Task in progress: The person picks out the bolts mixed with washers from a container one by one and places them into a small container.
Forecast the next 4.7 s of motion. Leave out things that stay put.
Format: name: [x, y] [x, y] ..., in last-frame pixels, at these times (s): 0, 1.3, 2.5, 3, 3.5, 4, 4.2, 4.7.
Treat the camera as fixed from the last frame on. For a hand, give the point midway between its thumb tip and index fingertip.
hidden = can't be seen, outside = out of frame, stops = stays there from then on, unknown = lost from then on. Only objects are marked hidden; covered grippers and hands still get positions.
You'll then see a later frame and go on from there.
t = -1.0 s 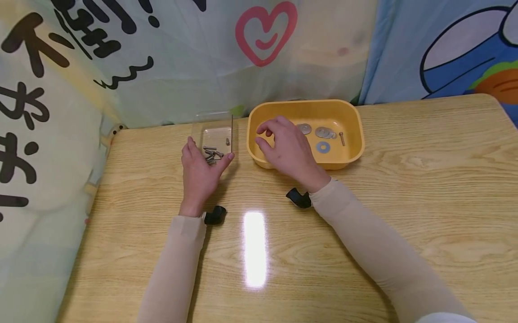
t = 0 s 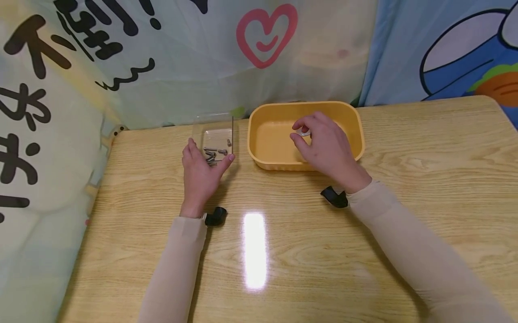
long silver bolt: [342, 139] [342, 139] hidden hidden hidden hidden hidden [335, 150]
right hand: [308, 135] [339, 133] [352, 133] [354, 134] stops

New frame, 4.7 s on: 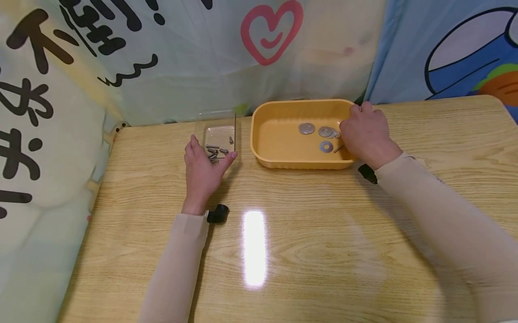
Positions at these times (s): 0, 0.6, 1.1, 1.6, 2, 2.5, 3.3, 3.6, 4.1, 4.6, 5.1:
long silver bolt: [338, 149] [340, 150] [334, 145] [334, 143] [333, 138] [328, 135] [316, 133] [309, 132] [299, 133] [290, 133] [285, 133]
right hand: [360, 134] [353, 137] [354, 139] [355, 141] [353, 140] [347, 137] [337, 136] [332, 137] [322, 138] [313, 139] [309, 138]

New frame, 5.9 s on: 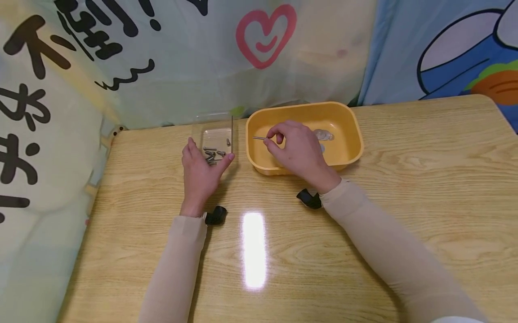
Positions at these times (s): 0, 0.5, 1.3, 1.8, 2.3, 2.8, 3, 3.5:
long silver bolt: [260, 138] [251, 140] [234, 143] [227, 142] [224, 142] [225, 147] [228, 150] [221, 150]
right hand: [284, 143] [275, 144] [259, 146] [252, 146] stops

